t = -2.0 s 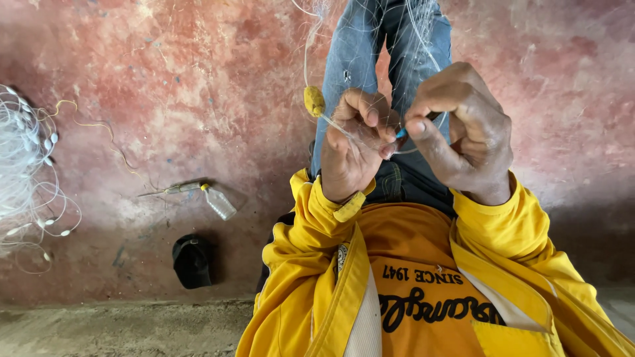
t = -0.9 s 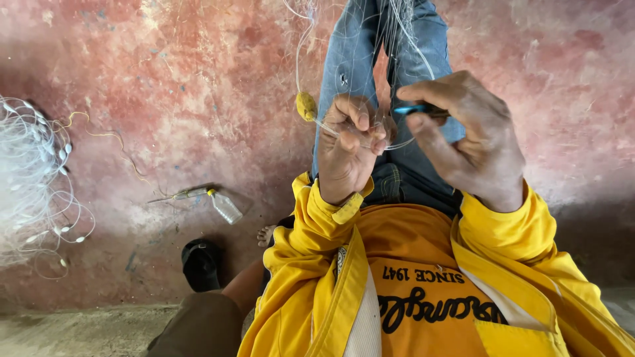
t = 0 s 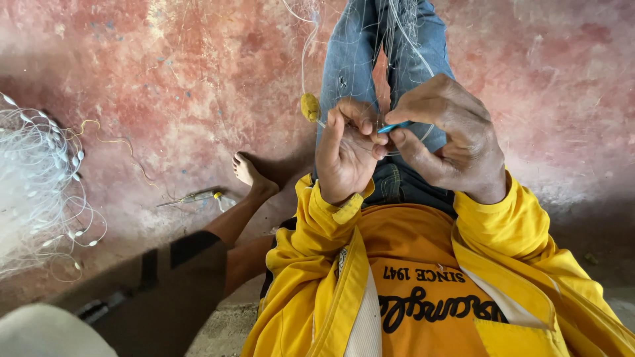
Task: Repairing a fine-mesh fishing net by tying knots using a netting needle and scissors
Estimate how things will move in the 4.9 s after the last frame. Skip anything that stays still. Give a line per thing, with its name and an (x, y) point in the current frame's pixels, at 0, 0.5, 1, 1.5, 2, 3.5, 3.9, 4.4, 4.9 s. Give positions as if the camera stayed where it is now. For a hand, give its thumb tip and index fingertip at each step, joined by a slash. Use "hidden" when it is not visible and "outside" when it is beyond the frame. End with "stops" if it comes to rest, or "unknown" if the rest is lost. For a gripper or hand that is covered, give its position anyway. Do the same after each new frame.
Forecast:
turquoise netting needle: (393, 126) (392, 128) (455, 133) (452, 150) (443, 220) (486, 213) (435, 224) (446, 178) (494, 204)
fine-mesh fishing net with yellow float: (367, 79) (367, 78) (361, 76) (353, 73) (345, 70) (355, 74) (354, 73) (347, 75) (336, 74)
left hand: (332, 113)/(366, 131) (346, 127)/(371, 124) (381, 136)/(354, 120) (374, 124)/(355, 118) (372, 118)/(350, 113) (371, 119)/(360, 117) (372, 129)/(353, 120) (343, 133)/(330, 126) (353, 130)/(333, 126)
right hand: (396, 130)/(389, 118) (383, 150)/(391, 153) (444, 139)/(430, 115) (434, 158)/(422, 155) (424, 240)/(410, 229) (448, 225)/(431, 220) (412, 241)/(389, 228) (409, 184)/(407, 159) (443, 213)/(429, 197)

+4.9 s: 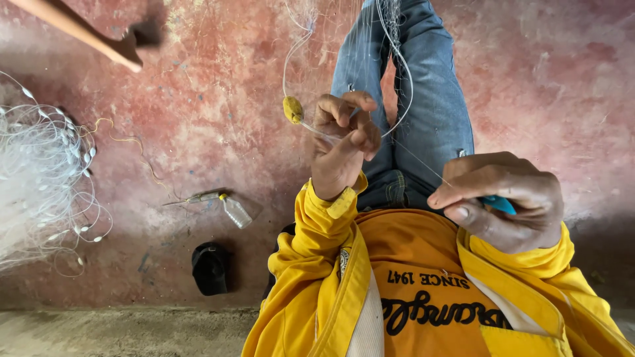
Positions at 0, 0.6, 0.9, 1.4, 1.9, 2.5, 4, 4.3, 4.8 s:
turquoise netting needle: (496, 203) (536, 232) (555, 235) (501, 153) (458, 308) (451, 312) (444, 311) stops
blue-handled scissors: (462, 155) (462, 155) (462, 155) (462, 155) (462, 155) (462, 155) (485, 193) (511, 155) (446, 159)
fine-mesh fishing net with yellow float: (349, 77) (343, 78) (338, 77) (342, 72) (332, 64) (331, 68) (305, 97) (314, 92) (329, 91)
left hand: (362, 130)/(344, 127) (373, 122)/(348, 126) (372, 120)/(345, 126) (362, 112)/(348, 112) (351, 98)/(339, 95) (349, 96)/(338, 93) (352, 131)/(337, 138) (362, 126)/(345, 131) (376, 130)/(353, 136)
right hand: (447, 210)/(434, 195) (474, 224)/(454, 208) (479, 235)/(471, 216) (459, 184)/(468, 112) (450, 334)/(428, 343) (462, 335)/(433, 290) (499, 212)/(488, 196) (509, 183)/(509, 159) (442, 183)/(461, 141)

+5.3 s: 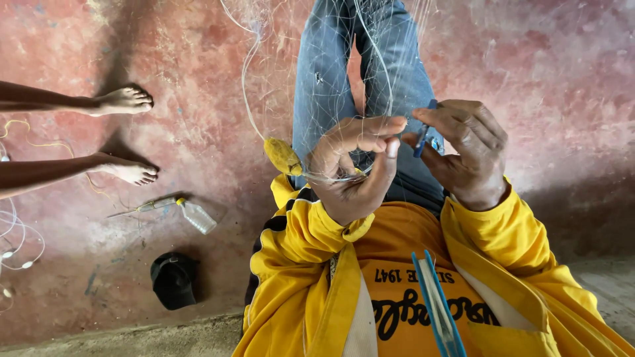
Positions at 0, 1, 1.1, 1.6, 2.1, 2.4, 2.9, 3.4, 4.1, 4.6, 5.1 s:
blue-handled scissors: (425, 131) (418, 127) (418, 127) (415, 125) (421, 124) (424, 124) (423, 123) (424, 118) (442, 131) (492, 99) (463, 131)
fine-mesh fishing net with yellow float: (325, 91) (332, 94) (332, 94) (332, 94) (333, 94) (335, 93) (338, 92) (338, 91) (337, 87) (343, 81) (336, 83)
left hand: (391, 137)/(388, 147) (406, 141)/(385, 153) (407, 140)/(386, 152) (404, 136)/(386, 151) (406, 136)/(387, 151) (408, 136)/(390, 151) (410, 137)/(388, 152) (412, 132)/(394, 145) (403, 124)/(384, 137) (398, 130)/(380, 138) (393, 130)/(373, 134)
right hand: (405, 131)/(421, 113) (405, 116)/(412, 103) (405, 116)/(412, 103) (404, 116)/(412, 101) (413, 111)/(419, 101) (413, 112)/(422, 101) (413, 112)/(422, 99) (414, 107)/(421, 93) (410, 137)/(424, 114) (425, 127)/(455, 87) (407, 143)/(430, 126)

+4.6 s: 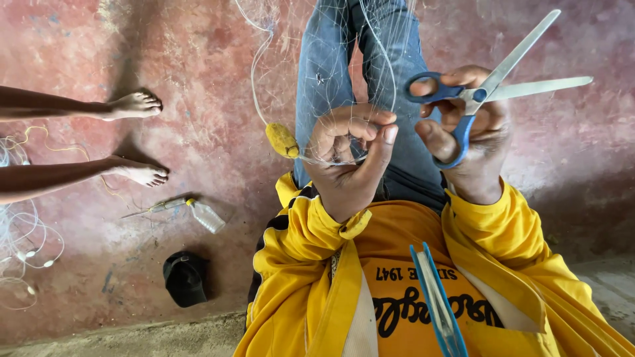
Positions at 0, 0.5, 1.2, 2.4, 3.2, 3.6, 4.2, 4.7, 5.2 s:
blue-handled scissors: hidden hidden (410, 128) (424, 112) (428, 115) (442, 119) (441, 153) (433, 168) (428, 164)
fine-mesh fishing net with yellow float: (331, 82) (325, 84) (316, 93) (326, 99) (327, 97) (322, 81) (334, 73) (321, 72) (321, 75)
left hand: (388, 129)/(369, 137) (383, 129)/(362, 134) (378, 131)/(362, 147) (396, 138)/(382, 155) (394, 137)/(380, 155) (372, 122)/(352, 129) (336, 119)/(316, 122) (319, 120)/(297, 113) (325, 120)/(300, 114)
right hand: (417, 125)/(447, 85) (399, 142)/(421, 125) (402, 119)/(421, 104) (416, 98)/(421, 96) (452, 99)/(426, 101) (410, 142)/(426, 106) (431, 165)/(446, 149) (422, 178)/(443, 162) (431, 182)/(440, 159)

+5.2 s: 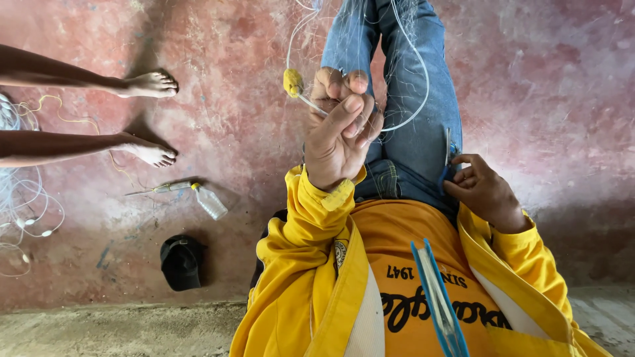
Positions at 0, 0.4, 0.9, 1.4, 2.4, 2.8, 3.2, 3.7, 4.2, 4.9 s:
turquoise netting needle: (439, 298) (439, 298) (439, 298) (439, 298) (439, 298) (439, 298) (439, 298) (478, 201) (529, 76) (445, 69)
blue-handled scissors: (449, 162) (453, 171) (454, 165) (461, 162) (460, 155) (467, 158) stops
fine-mesh fishing net with yellow float: (359, 60) (358, 61) (360, 59) (363, 58) (364, 53) (361, 55) (364, 56) (358, 56) (368, 53) (381, 58)
left hand: (358, 105)/(333, 97) (359, 105)/(336, 100) (365, 103)/(347, 101) (366, 104)/(348, 101) (360, 104)/(344, 98) (358, 102)/(343, 97) (366, 102)/(353, 93) (369, 103)/(355, 98) (377, 109)/(360, 105) (398, 118)/(384, 116)
right hand: (443, 186)/(453, 165) (454, 200)/(453, 168) (449, 182)/(453, 167) (464, 187)/(456, 157) (447, 179)/(451, 144) (457, 181)/(464, 149) (492, 299)/(485, 262) (574, 295)/(566, 291) (541, 90)/(546, 65) (469, 80)/(479, 32)

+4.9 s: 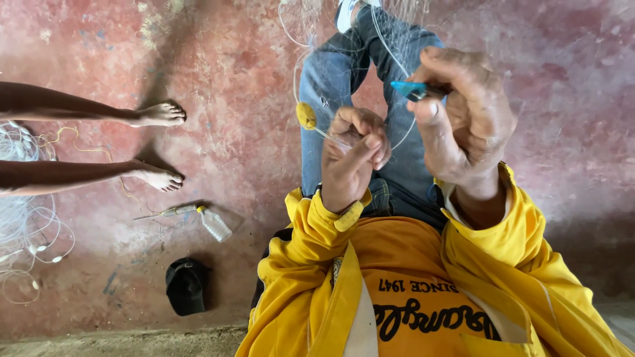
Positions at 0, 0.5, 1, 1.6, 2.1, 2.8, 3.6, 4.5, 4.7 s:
turquoise netting needle: (417, 91) (547, 120) (549, 134) (395, 189) (400, 117) (424, 123) (487, 109) (509, 118) (515, 115)
fine-mesh fishing net with yellow float: (357, 84) (342, 82) (340, 78) (342, 79) (349, 80) (360, 80) (339, 76) stops
left hand: (376, 136)/(363, 134) (362, 127)/(350, 127) (352, 123)/(338, 131) (386, 132)/(355, 138) (379, 130)/(351, 137) (383, 127)/(359, 135) (364, 113)/(342, 126) stops
right hand: (426, 100)/(431, 61) outside/(612, 151) (532, 146)/(522, 132) (380, 200)/(371, 167) (400, 119)/(391, 104) (430, 127)/(428, 113) (448, 123)/(448, 115) (466, 122)/(469, 115) (474, 117)/(473, 112)

